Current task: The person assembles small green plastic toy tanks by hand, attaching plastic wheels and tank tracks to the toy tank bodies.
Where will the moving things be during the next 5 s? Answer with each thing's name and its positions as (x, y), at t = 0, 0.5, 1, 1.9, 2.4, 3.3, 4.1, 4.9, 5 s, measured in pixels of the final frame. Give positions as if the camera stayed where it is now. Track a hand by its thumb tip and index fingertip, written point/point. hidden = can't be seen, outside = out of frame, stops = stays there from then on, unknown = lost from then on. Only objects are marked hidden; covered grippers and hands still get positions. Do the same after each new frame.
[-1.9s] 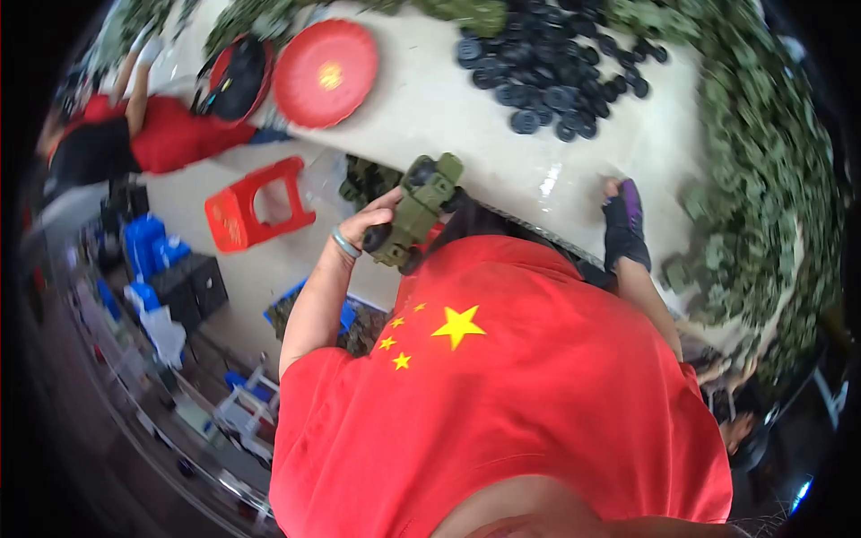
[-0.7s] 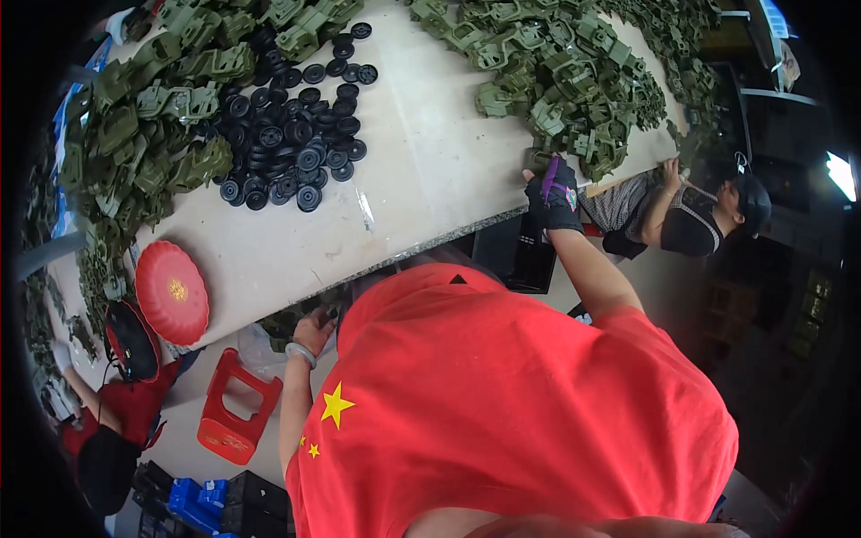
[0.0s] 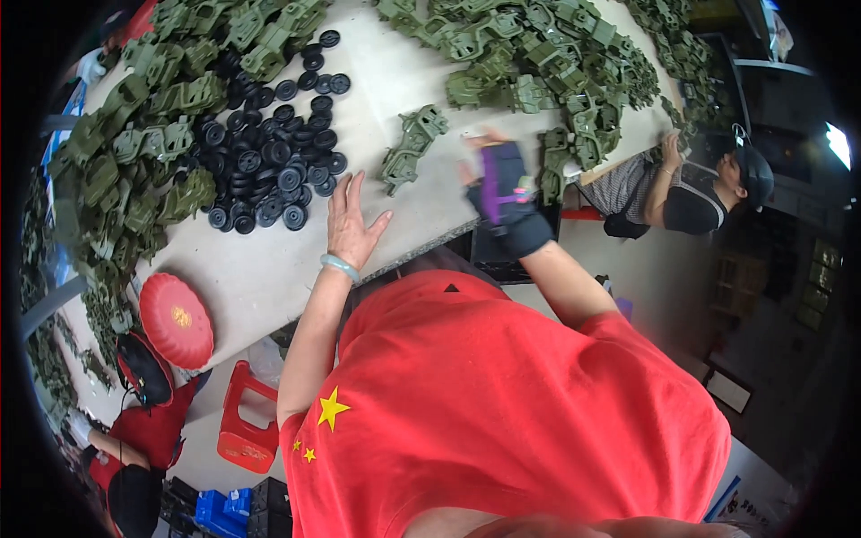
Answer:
green toy vehicle body: (412, 147) (414, 145) (413, 146) (376, 190) (372, 223) (370, 214) (368, 223) (365, 238) (365, 238)
green toy vehicle body: (554, 164) (529, 142) (453, 132) stops
black plastic wheel: hidden hidden hidden hidden hidden (371, 154) (392, 206) hidden hidden
left hand: (386, 214)/(358, 171) (403, 197)/(385, 148) (397, 192)/(380, 151) (379, 232)/(355, 203) (375, 265)/(351, 234) (391, 242)/(365, 224) (384, 252)/(358, 230) (387, 244)/(355, 219) (389, 245)/(361, 224)
right hand: (466, 166)/(470, 140) (549, 134)/(573, 132) (563, 153)/(573, 147) (521, 165)/(527, 152) (396, 175)/(384, 154) (382, 163)/(369, 152) (407, 215)/(384, 196) (364, 219)/(349, 208) (358, 221)/(348, 208)

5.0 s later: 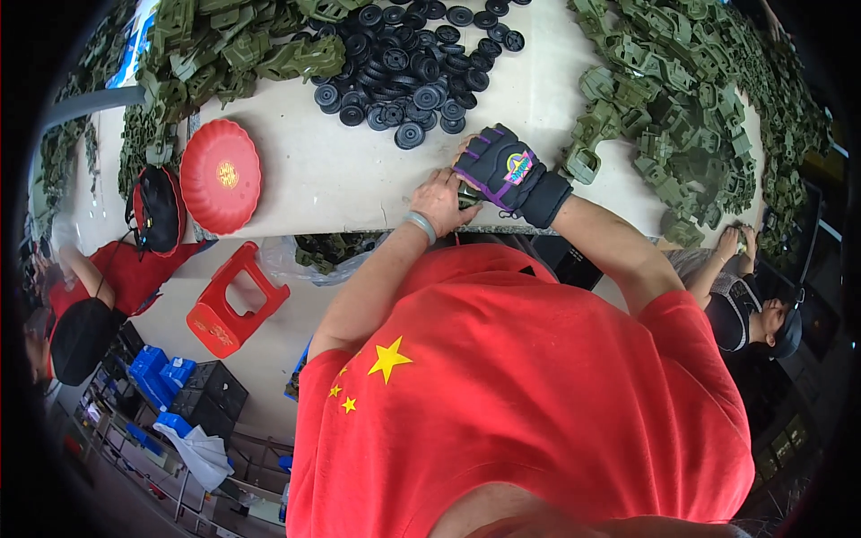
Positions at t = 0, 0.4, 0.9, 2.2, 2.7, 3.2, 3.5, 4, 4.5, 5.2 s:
green toy vehicle body: (468, 192) (466, 198) (472, 191) (477, 193) (476, 193) (479, 195) (479, 195) (479, 198) (480, 201) (490, 187)
black plastic wheel: hidden hidden hidden (507, 192) (498, 189) (498, 186) (498, 187) hidden hidden (487, 162)
right hand: (468, 173)/(464, 156) (462, 183)/(460, 166) (470, 165)/(471, 154) (515, 206)/(505, 177) (508, 206)/(497, 175) (506, 197)/(496, 167) (506, 205)/(497, 174) (470, 173)/(467, 159) (476, 176)/(472, 157) (467, 84)/(477, 73)

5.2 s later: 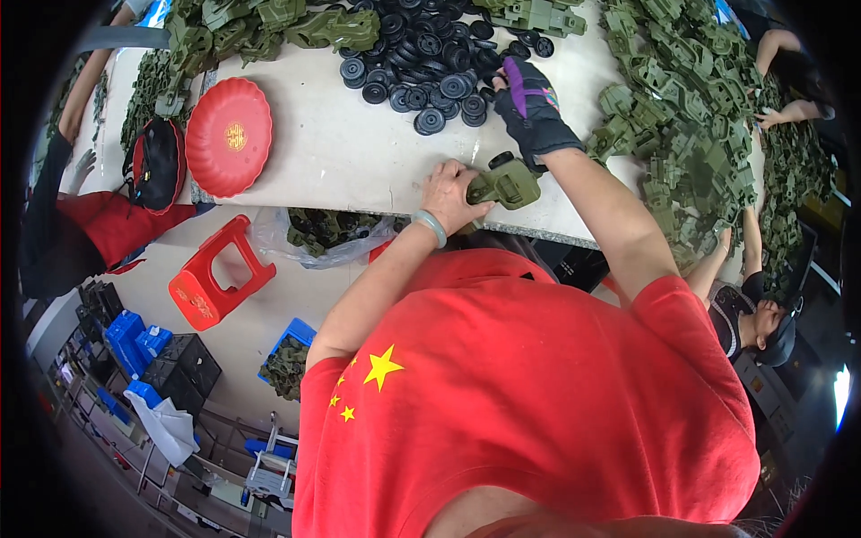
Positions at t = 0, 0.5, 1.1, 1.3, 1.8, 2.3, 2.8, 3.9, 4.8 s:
green toy vehicle body: (500, 186) (472, 179) (473, 178) (475, 177) (475, 188) (468, 187) (469, 172) (482, 196) (481, 194)
black plastic wheel: (495, 81) (507, 161) (495, 160) (494, 161) (488, 157) (482, 154) (477, 152) hidden hidden
black plastic wheel: hidden hidden hidden hidden hidden hidden (498, 103) hidden (505, 184)
left hand: (487, 202)/(474, 174) (462, 182)/(456, 175) (467, 180)/(457, 172) (483, 192)/(448, 165) (487, 216)/(459, 179) (480, 215)/(454, 179) (504, 195)/(468, 185) (462, 206)/(462, 184) (455, 206)/(460, 180)
right hand: (493, 82)/(504, 72) (519, 160)/(517, 156) (504, 160)/(506, 152) (502, 139)/(503, 120) (458, 137)/(459, 123) (447, 127)/(453, 119) (512, 112)/(504, 93) (514, 149)/(515, 140) (518, 196)/(508, 176)

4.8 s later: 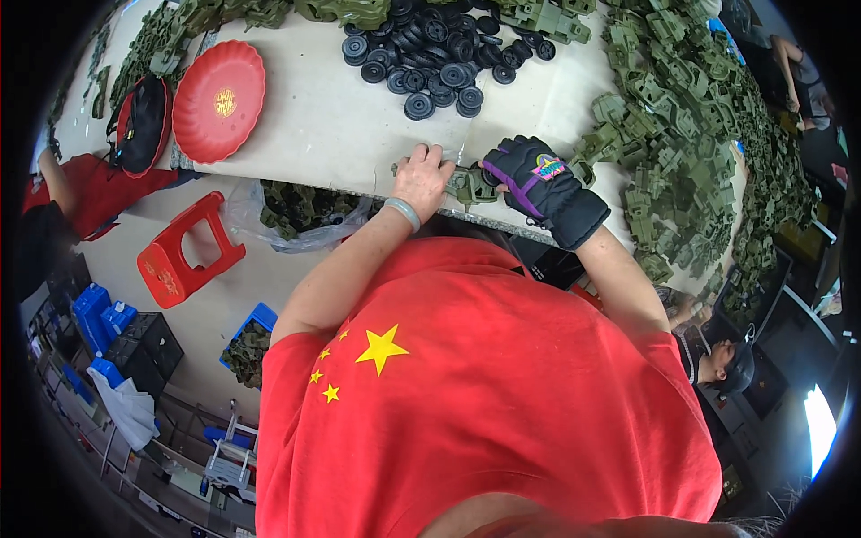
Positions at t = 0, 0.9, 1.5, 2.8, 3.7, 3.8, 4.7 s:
green toy vehicle body: (464, 184) (461, 184) (466, 182) (379, 213) (381, 204) (380, 205) hidden
left hand: (437, 194)/(445, 168) (443, 190)/(449, 170) (452, 186)/(453, 174) (387, 202)/(384, 205) (391, 197)/(375, 202) (392, 200)/(377, 204) (374, 220)/(368, 225)
right hand: (503, 188)/(495, 168) (469, 163)/(463, 147) (473, 151)/(470, 144) unknown

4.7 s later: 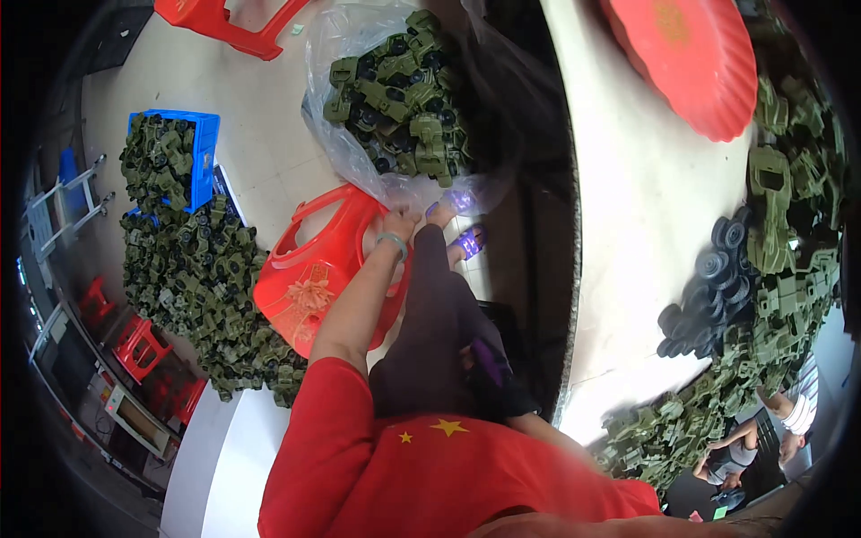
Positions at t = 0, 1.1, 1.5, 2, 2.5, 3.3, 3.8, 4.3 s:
green toy vehicle body: (646, 442) (646, 442) (646, 442) (646, 442) (646, 442) (652, 443) (645, 369) (648, 396)
clear plastic bag of toy vehicles: (404, 108) (405, 140) (405, 124) (405, 117) (514, 206) stops
left hand: (418, 214)/(403, 205) (352, 228)/(349, 220) (315, 216)/(314, 210) (390, 235)/(380, 206) (600, 200)/(635, 191) (608, 391)/(619, 374) (598, 356)/(624, 305) (599, 368)/(638, 347)
right hand: (470, 356)/(465, 355) (470, 359)/(468, 355) (481, 362)/(476, 358) (500, 405)/(493, 394) (608, 418)/(619, 402) (601, 425)/(624, 424) (663, 362)/(679, 355) (644, 390)/(651, 375)

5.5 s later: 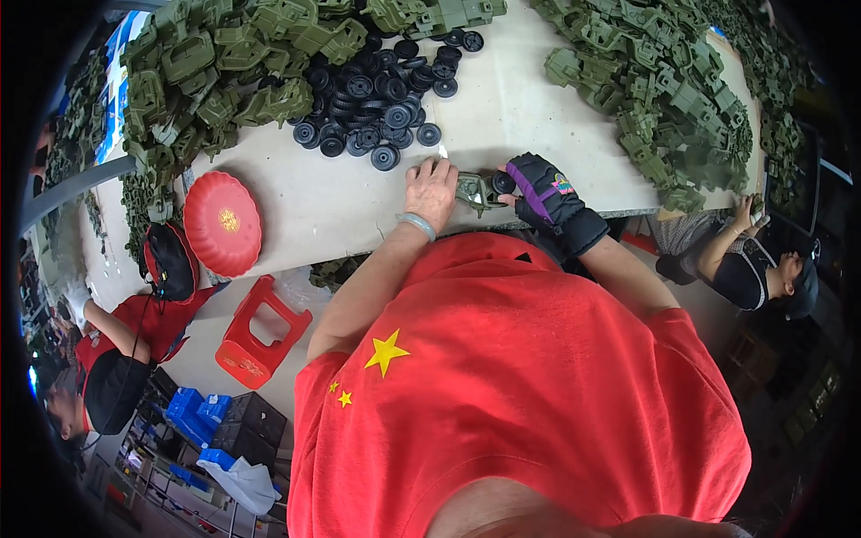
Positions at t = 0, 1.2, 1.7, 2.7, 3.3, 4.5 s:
green toy vehicle body: (472, 190) (468, 187) (469, 189) (465, 181) (452, 187) (488, 167)
black plastic wheel: (428, 134) (428, 134) (428, 134) hidden hidden (502, 173)
left hand: (447, 188)/(455, 172) (454, 189)/(455, 177) (449, 194)/(453, 176) (469, 188)/(475, 174) (495, 197)/(483, 175) (495, 199)/(470, 165)
right hand: (504, 201)/(502, 169) (483, 179)/(477, 143) (477, 169)/(473, 146) (473, 136)/(461, 111) (478, 173)/(470, 156) (507, 189)/(498, 161)

